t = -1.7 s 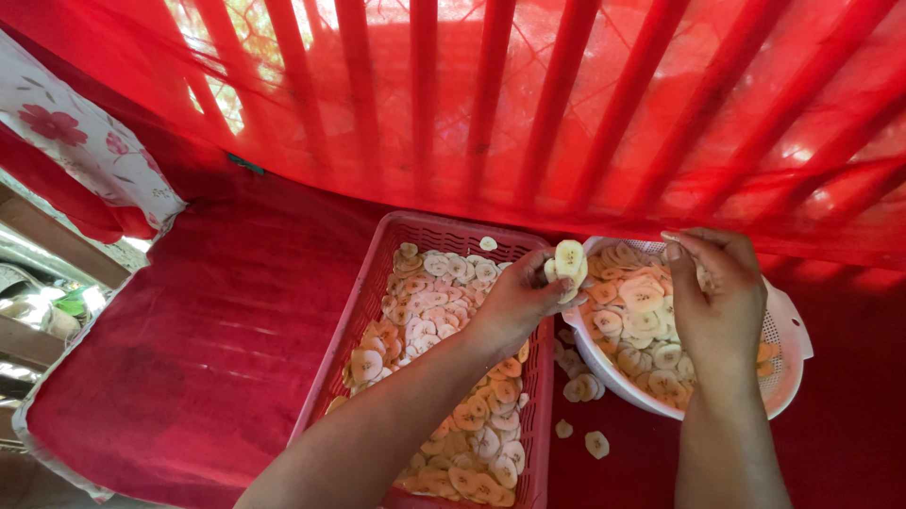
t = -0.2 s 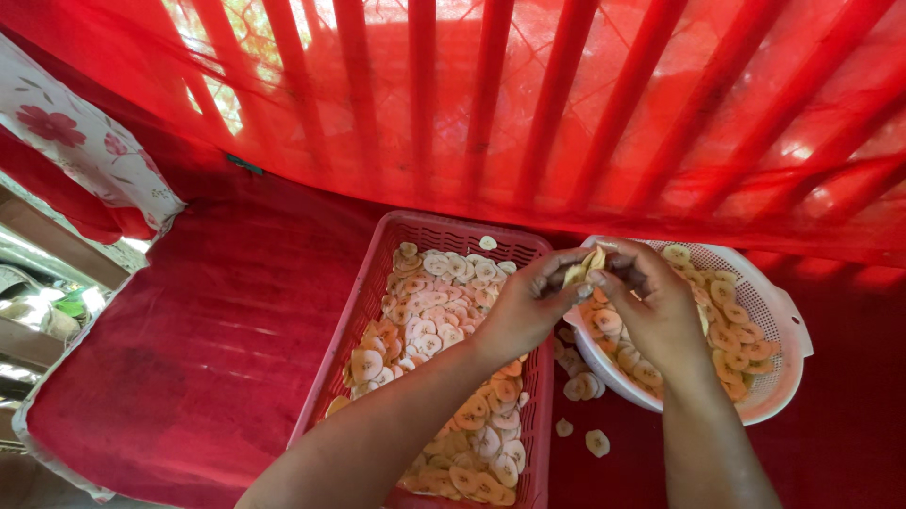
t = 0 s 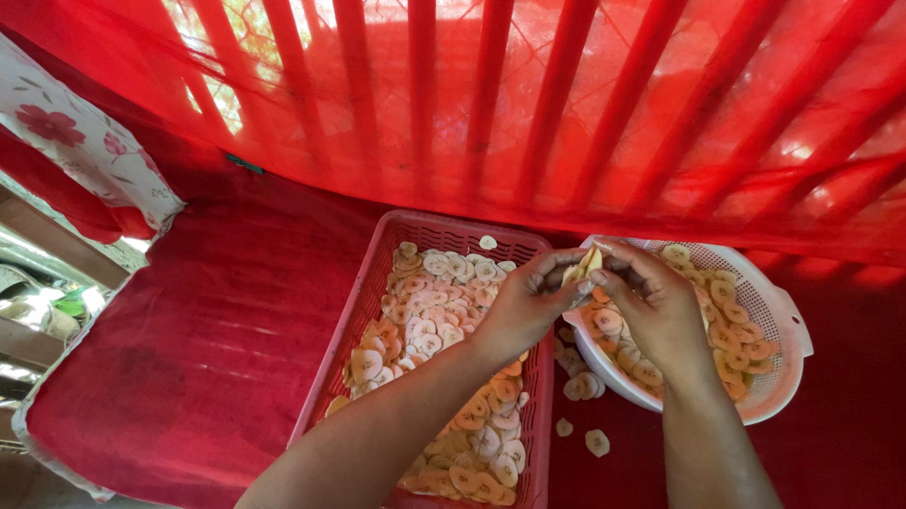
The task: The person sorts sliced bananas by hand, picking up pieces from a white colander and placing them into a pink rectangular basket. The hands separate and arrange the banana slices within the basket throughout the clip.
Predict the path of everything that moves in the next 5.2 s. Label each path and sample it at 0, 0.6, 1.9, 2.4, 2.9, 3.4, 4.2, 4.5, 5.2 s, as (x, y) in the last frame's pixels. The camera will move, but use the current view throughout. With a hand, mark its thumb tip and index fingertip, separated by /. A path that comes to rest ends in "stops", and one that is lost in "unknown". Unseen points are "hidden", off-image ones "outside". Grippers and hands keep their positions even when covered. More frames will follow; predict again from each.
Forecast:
left hand: (582, 282)/(590, 258) (575, 272)/(586, 268) (566, 290)/(571, 259) (580, 297)/(586, 249) (551, 259)/(570, 238) (564, 287)/(578, 240) (572, 285)/(567, 233) (563, 268)/(550, 225) (515, 340)/(521, 305)
right hand: (599, 278)/(599, 243) (595, 278)/(591, 250) (672, 251)/(680, 244) (595, 277)/(593, 256) (579, 308)/(581, 266) (588, 292)/(577, 272) (609, 272)/(606, 264) (672, 251)/(688, 234) (664, 254)/(668, 238)

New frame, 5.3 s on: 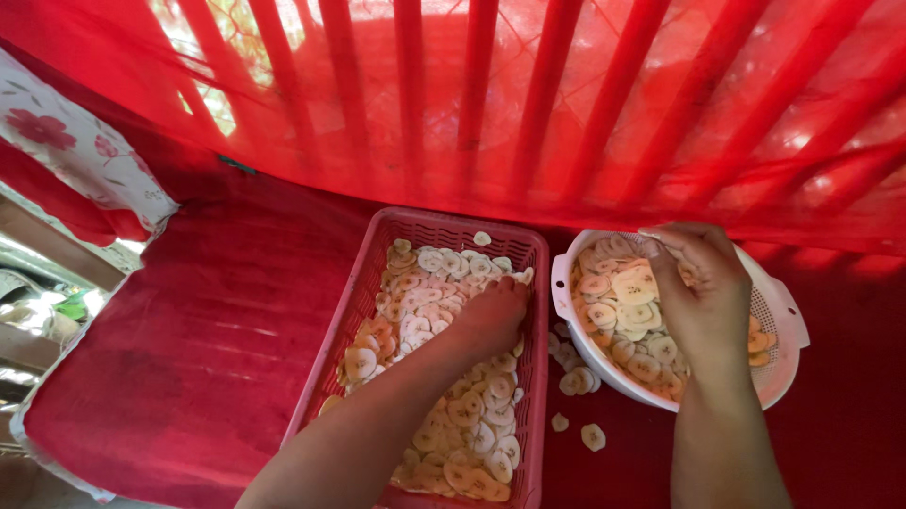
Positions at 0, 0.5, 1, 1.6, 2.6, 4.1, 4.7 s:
left hand: (514, 328)/(518, 297) (507, 285)/(516, 283) (541, 249)/(552, 249) (550, 255)/(561, 254) (551, 257)/(561, 255) (447, 296)/(432, 290) (416, 366)/(400, 332)
right hand: (647, 247)/(650, 229) (608, 263)/(604, 244) (566, 288)/(571, 252) (593, 261)/(591, 243) (610, 259)/(601, 239) (639, 243)/(637, 238) (629, 246)/(631, 239)

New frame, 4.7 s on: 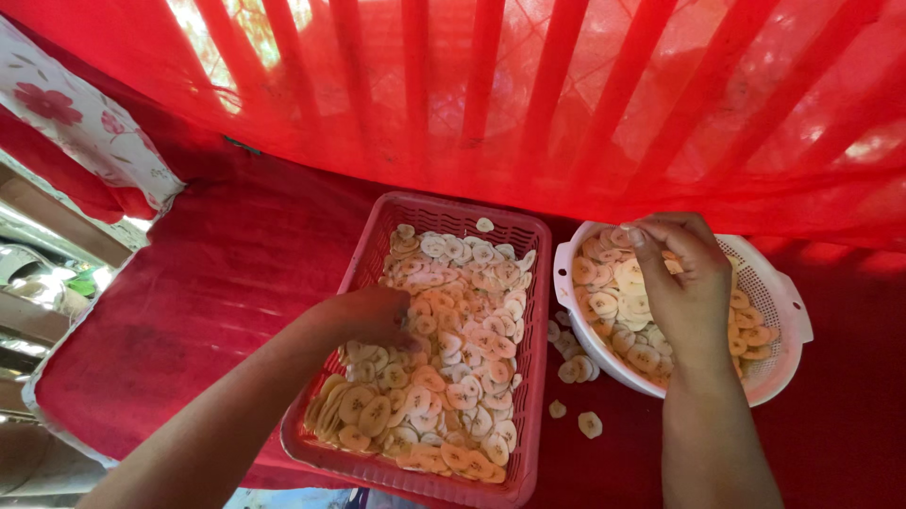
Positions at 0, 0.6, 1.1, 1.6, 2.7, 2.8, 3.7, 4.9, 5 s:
large clump of banana slices: hidden hidden (475, 248) (554, 249) (531, 253) (531, 254) (535, 261) (531, 253) (530, 252)
left hand: (416, 352)/(401, 318) (366, 363)/(380, 324) (484, 254)/(491, 233) (551, 257)/(561, 229) (532, 255)/(540, 233) (531, 257)/(541, 235) (538, 266)/(540, 244) stops
right hand: (632, 236)/(634, 228) (628, 237)/(629, 228) (588, 268)/(586, 239) (573, 271)/(577, 237) (562, 280)/(551, 253) (567, 279)/(557, 257) (564, 277)/(557, 245) (602, 251)/(606, 239) (584, 260)/(581, 246)

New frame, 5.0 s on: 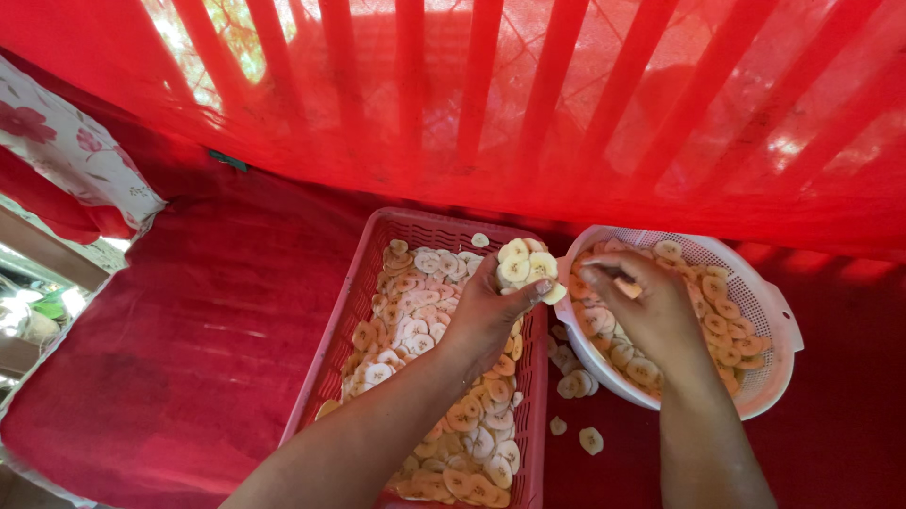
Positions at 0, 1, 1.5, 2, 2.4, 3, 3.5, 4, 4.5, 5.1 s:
large clump of banana slices: (528, 269) (553, 301) (546, 295) (551, 295) (553, 308) (556, 308) (535, 281) (539, 297) (539, 298) (534, 275)
left hand: (541, 284)/(532, 255) (556, 307)/(557, 288) (546, 290)/(555, 280) (542, 285)/(552, 279) (555, 298)/(564, 291) (557, 302)/(569, 291) (510, 260)/(541, 263) (521, 274)/(556, 276) (519, 269)/(554, 273) (514, 262)/(535, 255)
right hand: (584, 276)/(580, 262) (585, 282)/(583, 264) (569, 299)/(563, 264) (585, 282)/(582, 259) (593, 275)/(588, 259) (607, 257)/(604, 250) (577, 283)/(580, 254) (542, 306)/(539, 288) (545, 307)/(546, 292) (560, 316)/(544, 284)

